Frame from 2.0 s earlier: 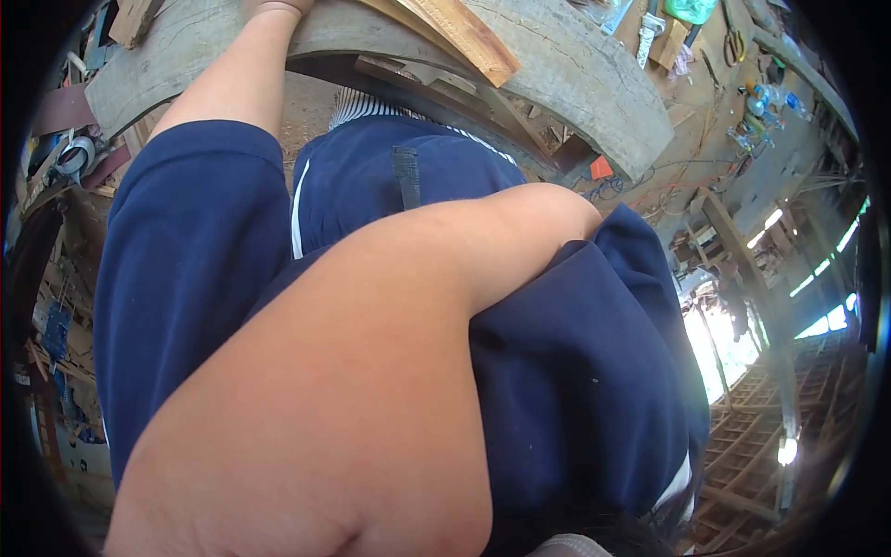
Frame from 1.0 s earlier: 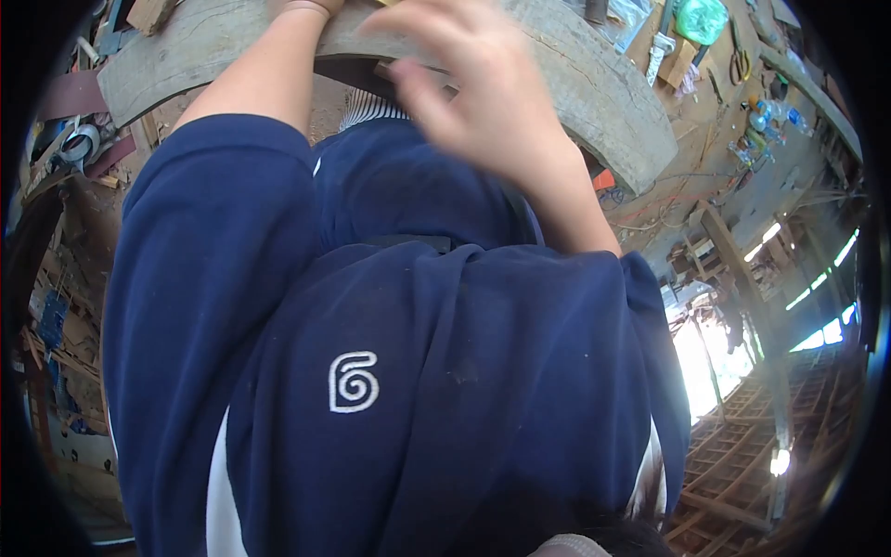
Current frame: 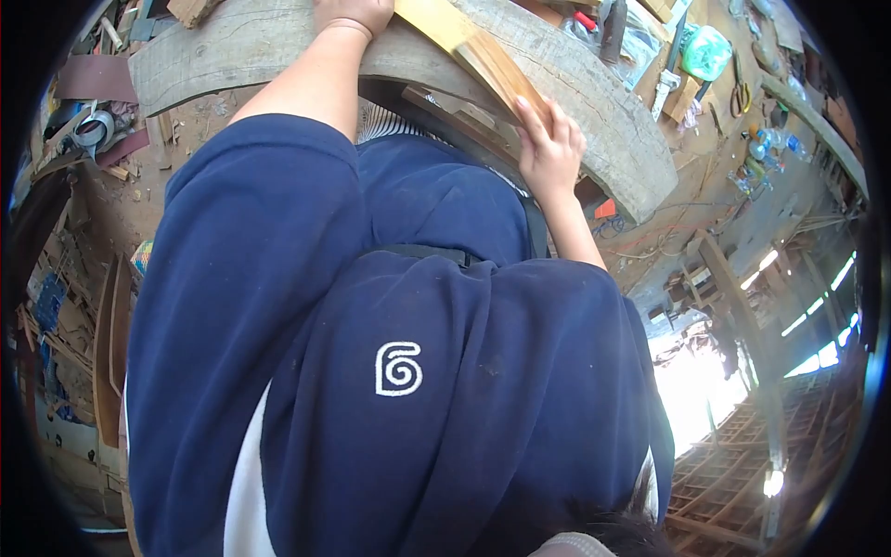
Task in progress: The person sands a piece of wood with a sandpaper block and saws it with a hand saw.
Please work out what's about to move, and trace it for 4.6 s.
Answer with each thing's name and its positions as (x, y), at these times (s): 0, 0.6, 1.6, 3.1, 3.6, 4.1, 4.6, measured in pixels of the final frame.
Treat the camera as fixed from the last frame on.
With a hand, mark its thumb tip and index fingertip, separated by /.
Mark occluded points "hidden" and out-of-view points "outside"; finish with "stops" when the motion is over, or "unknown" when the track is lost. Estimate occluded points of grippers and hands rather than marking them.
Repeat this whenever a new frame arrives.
wooden sanding block: (512, 86) (512, 86) (533, 102) (481, 53) (461, 41) (473, 50) (474, 46)
short yellowish wood plank: (448, 31) (445, 24) (458, 45) (431, 23) stops
right hand: (516, 127)/(510, 99) (516, 125)/(513, 98) (501, 95)/(525, 63) (444, 55)/(458, 15) (436, 50)/(448, 10) (440, 50)/(450, 6) (439, 45)/outside

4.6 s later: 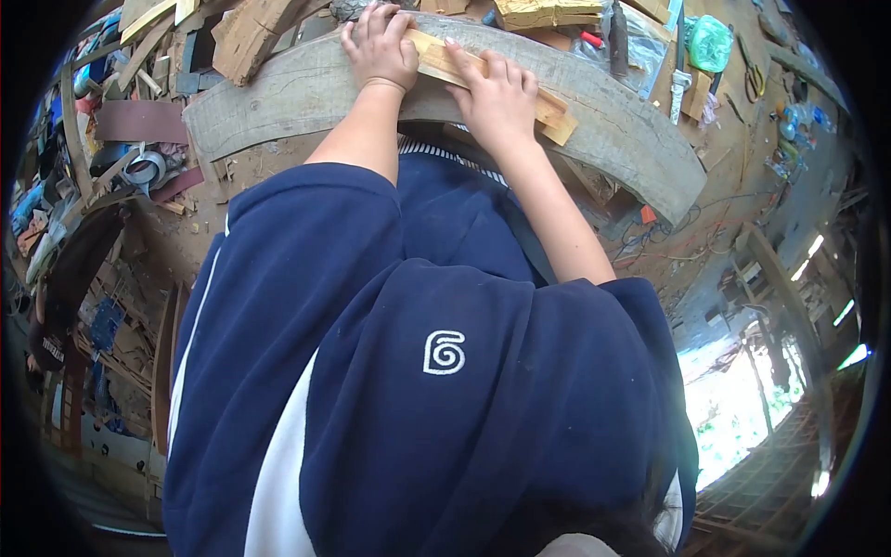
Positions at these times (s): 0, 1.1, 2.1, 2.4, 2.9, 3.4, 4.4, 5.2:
wooden sanding block: (496, 85) (488, 80) (521, 95) (533, 110) (507, 94) (487, 87) (500, 90) (505, 93)
right hand: (465, 90)/(462, 47) (484, 99)/(488, 57) (508, 104)/(512, 67) (522, 119)/(527, 81) (501, 104)/(499, 66) (486, 103)/(485, 64) (492, 99)/(487, 59) (501, 105)/(494, 63)

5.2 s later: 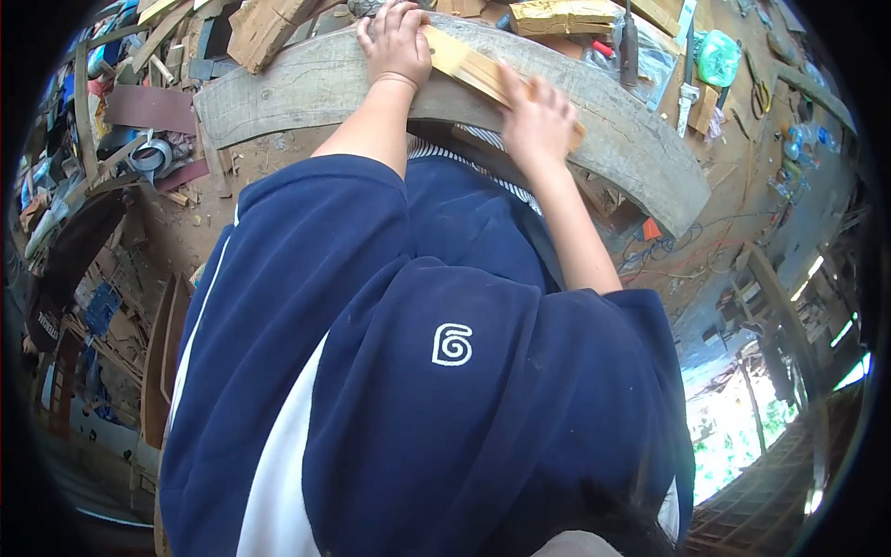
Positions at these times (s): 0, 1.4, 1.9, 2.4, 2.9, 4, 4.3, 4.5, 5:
wooden sanding block: (517, 96) (562, 142) (546, 124) (495, 84) (518, 92) (567, 136) (497, 75) (517, 94) (510, 88)
short yellowish wood plank: (464, 64) (482, 74) (476, 70) (458, 74) (464, 66) (480, 74) (464, 73) stops
right hand: (511, 108)/(506, 66) (548, 150)/(553, 110) (535, 140)/(537, 99) (495, 98)/(493, 53) (507, 104)/(505, 62) (555, 152)/(558, 115) (494, 88)/(484, 51) (508, 108)/(500, 73) (503, 103)/(492, 66)

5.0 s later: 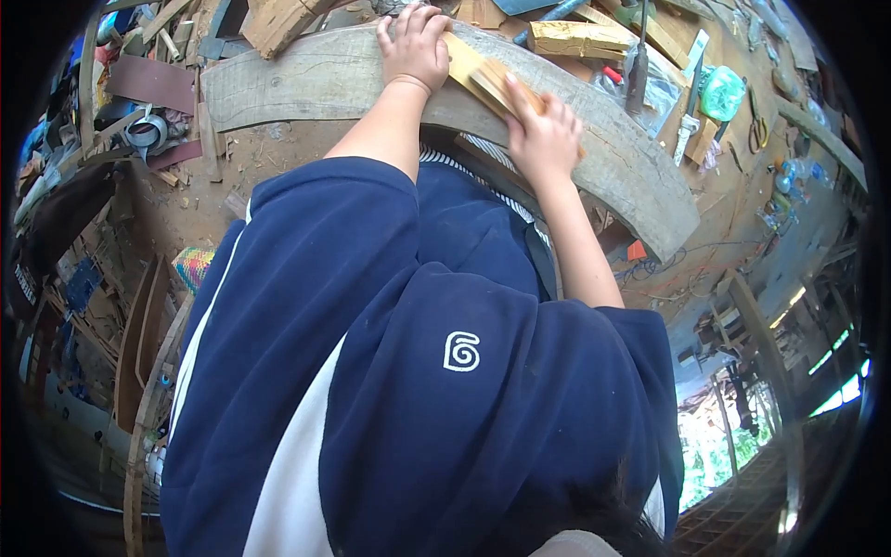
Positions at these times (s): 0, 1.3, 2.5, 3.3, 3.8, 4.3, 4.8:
wooden sanding block: (522, 104) (566, 153) (514, 97) (534, 119) (517, 94) (532, 112) (560, 152)
short yellowish wood plank: (477, 78) (493, 88) (477, 83) (480, 84) (481, 85) (481, 77) (490, 85)
right hand: (513, 118)/(508, 81) (552, 167)/(556, 131) (513, 118)/(507, 82) (532, 142)/(525, 108) (518, 117)/(506, 84) (530, 135)/(521, 102) (559, 173)/(552, 142)

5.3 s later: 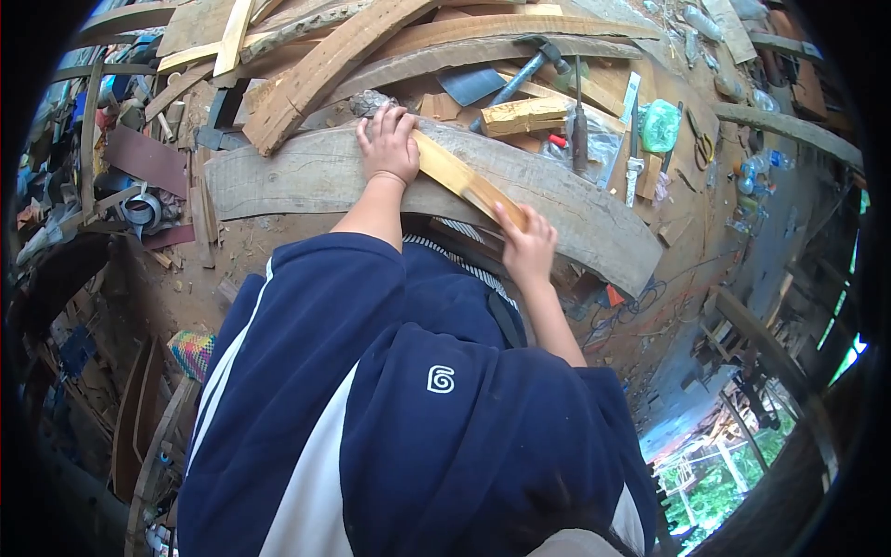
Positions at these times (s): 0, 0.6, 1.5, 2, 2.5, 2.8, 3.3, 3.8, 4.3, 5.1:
wooden sanding block: (503, 209) (489, 197) (563, 265) (572, 255) (549, 260) (484, 214) (498, 224) (509, 235) (517, 238) (512, 226)
short yellowish wood plank: (448, 166) (443, 166) (458, 182) (459, 212) (459, 186) (442, 172) (449, 177) (454, 179) stops
left hand: (410, 139)/(413, 123) (410, 139)/(413, 123) (408, 183)/(412, 146) (417, 206)/(424, 179) (414, 141)/(418, 123) stops
right hand: (514, 233)/(496, 205) (500, 222)/(485, 194) (559, 258)/(579, 238) (552, 249)/(572, 224) (532, 272)/(564, 246) (482, 235)/(494, 202) (509, 249)/(498, 219) (521, 260)/(511, 227) (528, 265)/(518, 231) (528, 254)/(514, 221)

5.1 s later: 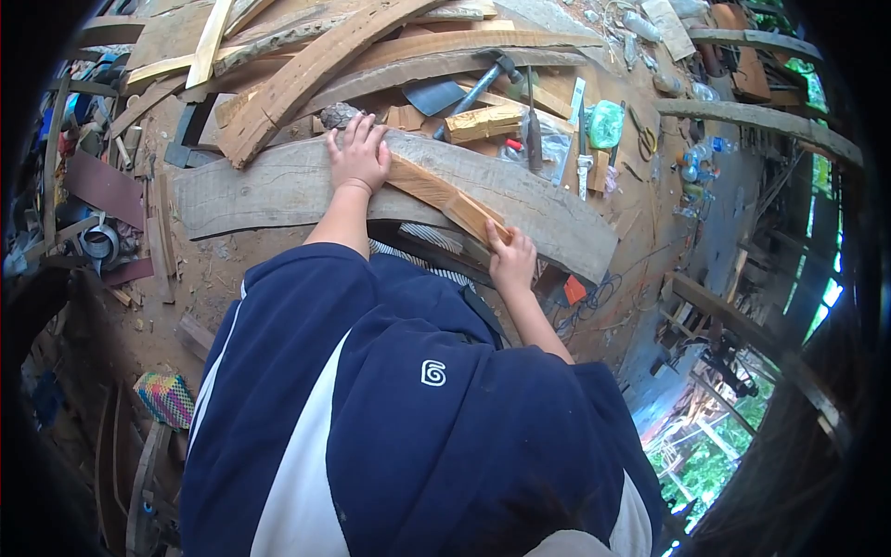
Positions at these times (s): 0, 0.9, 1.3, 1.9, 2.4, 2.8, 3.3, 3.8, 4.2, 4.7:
wooden sanding block: (480, 224) (443, 193) (478, 219) (487, 225) (474, 215) (449, 199) (484, 221) (476, 218) (424, 184) (444, 142)
short yellowish wood plank: (425, 185) (413, 181) (423, 184) (424, 184) (421, 183) (413, 181) (419, 182) (414, 181) (405, 184) (377, 122)
right hand: (498, 249)/(483, 218) (463, 215)/(441, 186) (495, 241)/(477, 213) (504, 249)/(489, 222) (494, 241)/(475, 211) (472, 224)/(451, 192) (499, 246)/(483, 214) (490, 244)/(476, 214) (428, 214)/(427, 173) (434, 173)/(463, 130)

